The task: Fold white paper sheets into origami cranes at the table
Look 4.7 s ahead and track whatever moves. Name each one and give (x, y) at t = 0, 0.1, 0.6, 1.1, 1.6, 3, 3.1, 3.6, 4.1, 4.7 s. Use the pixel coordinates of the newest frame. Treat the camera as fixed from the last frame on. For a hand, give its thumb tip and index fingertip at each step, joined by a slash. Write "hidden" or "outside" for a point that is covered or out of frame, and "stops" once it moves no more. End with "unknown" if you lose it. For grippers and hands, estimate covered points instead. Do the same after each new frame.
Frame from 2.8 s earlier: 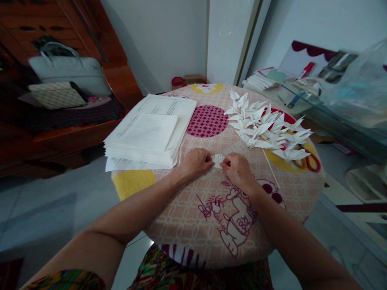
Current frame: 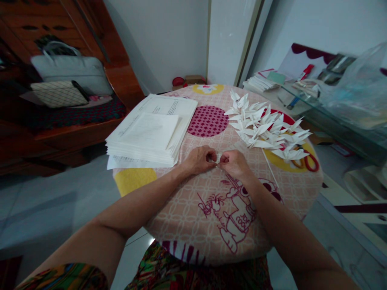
partly folded white paper crane: (218, 159) (218, 159) (217, 160) (217, 158) (217, 160) (220, 160) (222, 158) (220, 149) (210, 149) (217, 163)
left hand: (213, 163)/(214, 161) (211, 163)/(213, 161) (208, 159)/(212, 162) (211, 165)/(212, 162) (202, 165)/(213, 162) (213, 160)/(214, 152) (212, 149)/(210, 139) (223, 150)/(219, 154) (216, 149)/(213, 152) (219, 162)/(223, 162)
right hand: (220, 165)/(220, 165) (219, 165)/(220, 165) (220, 165)/(220, 165) (219, 165)/(220, 165) (220, 165)/(220, 165) (222, 164)/(227, 167) (222, 161)/(226, 163) (217, 155)/(218, 157) (225, 152)/(222, 146) (221, 167)/(220, 172)

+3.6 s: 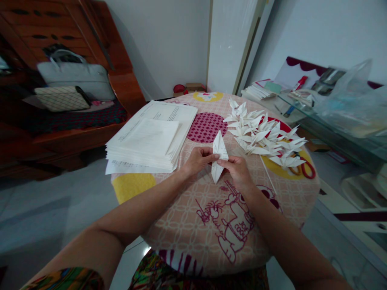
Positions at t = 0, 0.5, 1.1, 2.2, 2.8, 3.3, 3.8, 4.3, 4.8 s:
partly folded white paper crane: (219, 155) (209, 155) (216, 168) stops
left hand: (222, 156)/(218, 159) (215, 155)/(212, 158) (218, 168)/(223, 168) (212, 175)/(212, 176) (210, 171)/(213, 167) (212, 170)/(213, 169) (211, 169)/(211, 171) stops
right hand: (216, 161)/(217, 163) (224, 158)/(221, 152) (220, 173)/(219, 178) (220, 174)/(218, 178) (220, 171)/(219, 176) stops

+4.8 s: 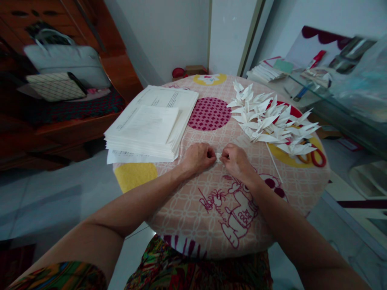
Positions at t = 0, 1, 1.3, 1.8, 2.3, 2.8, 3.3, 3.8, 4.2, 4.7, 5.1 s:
partly folded white paper crane: (218, 157) (219, 157) (221, 157) (221, 156) (223, 157) (217, 158) (217, 157) (216, 159) (218, 154) (220, 143) (222, 143)
left hand: (213, 157)/(213, 159) (212, 160)/(219, 161) (212, 161)/(218, 163) (212, 161)/(219, 163) (212, 161)/(219, 163) (212, 157)/(218, 163) (216, 158)/(216, 159) (205, 161)/(216, 158) (216, 159)/(216, 152) (220, 151)/(217, 149) (228, 151)/(222, 144)
right hand: (223, 158)/(223, 162) (223, 158)/(222, 161) (228, 157)/(223, 158) (226, 158)/(222, 160) (233, 156)/(228, 157) (221, 156)/(216, 156) (222, 157)/(216, 155) (220, 158)/(216, 156) (222, 159)/(218, 148) (231, 145)/(233, 149) (224, 147)/(225, 151)

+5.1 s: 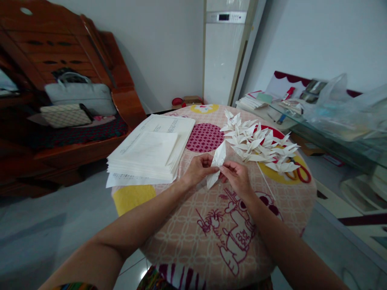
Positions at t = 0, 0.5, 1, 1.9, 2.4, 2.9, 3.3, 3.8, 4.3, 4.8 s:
right hand: (219, 167)/(220, 171) (222, 167)/(222, 172) (222, 167)/(222, 172) (223, 169)/(226, 176) (224, 167)/(221, 174) (222, 169)/(222, 174) (222, 169)/(222, 175) (224, 168)/(221, 176) (224, 169)/(221, 175) (223, 169)/(221, 172)

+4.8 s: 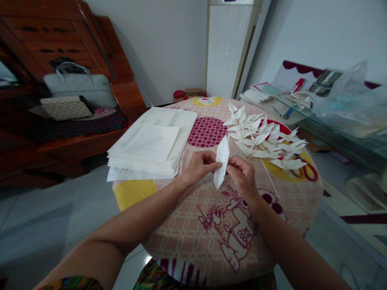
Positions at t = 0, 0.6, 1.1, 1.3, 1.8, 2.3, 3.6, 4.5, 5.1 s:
partly folded white paper crane: (222, 162) (221, 162) (222, 162) (222, 163) (220, 163) (222, 162) (225, 178) (220, 177) (221, 177)
left hand: (224, 165)/(217, 165) (225, 165)/(217, 165) (227, 167)/(217, 167) (225, 167)/(216, 168) (222, 162)/(216, 165) (222, 162)/(215, 161) (210, 156)/(206, 143) (214, 179)/(217, 179) (215, 181)/(217, 183)
right hand: (226, 166)/(224, 168) (223, 166)/(224, 168) (223, 166)/(224, 169) (223, 165)/(224, 169) (228, 160)/(222, 166) (227, 161)/(224, 166) (223, 176)/(226, 180) (225, 181)/(224, 183) (225, 186)/(224, 190)

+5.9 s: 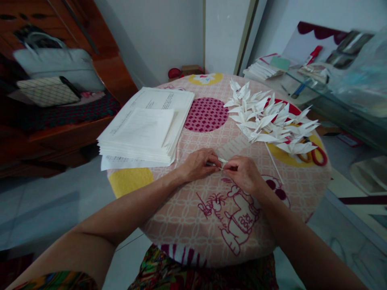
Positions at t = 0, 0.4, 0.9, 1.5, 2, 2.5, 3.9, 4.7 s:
left hand: (218, 170)/(222, 170) (215, 165)/(215, 167) (215, 164)/(212, 166) (216, 165)/(214, 166) (218, 167)/(217, 168) (215, 163)/(214, 167) (217, 164)/(214, 162) (216, 164)/(214, 162)
right hand: (225, 171)/(223, 174) (226, 168)/(226, 175) (226, 167)/(226, 172) (226, 167)/(226, 172) (226, 168)/(225, 172) (226, 167)/(226, 172) (225, 166)/(226, 169) (236, 170)/(235, 173)

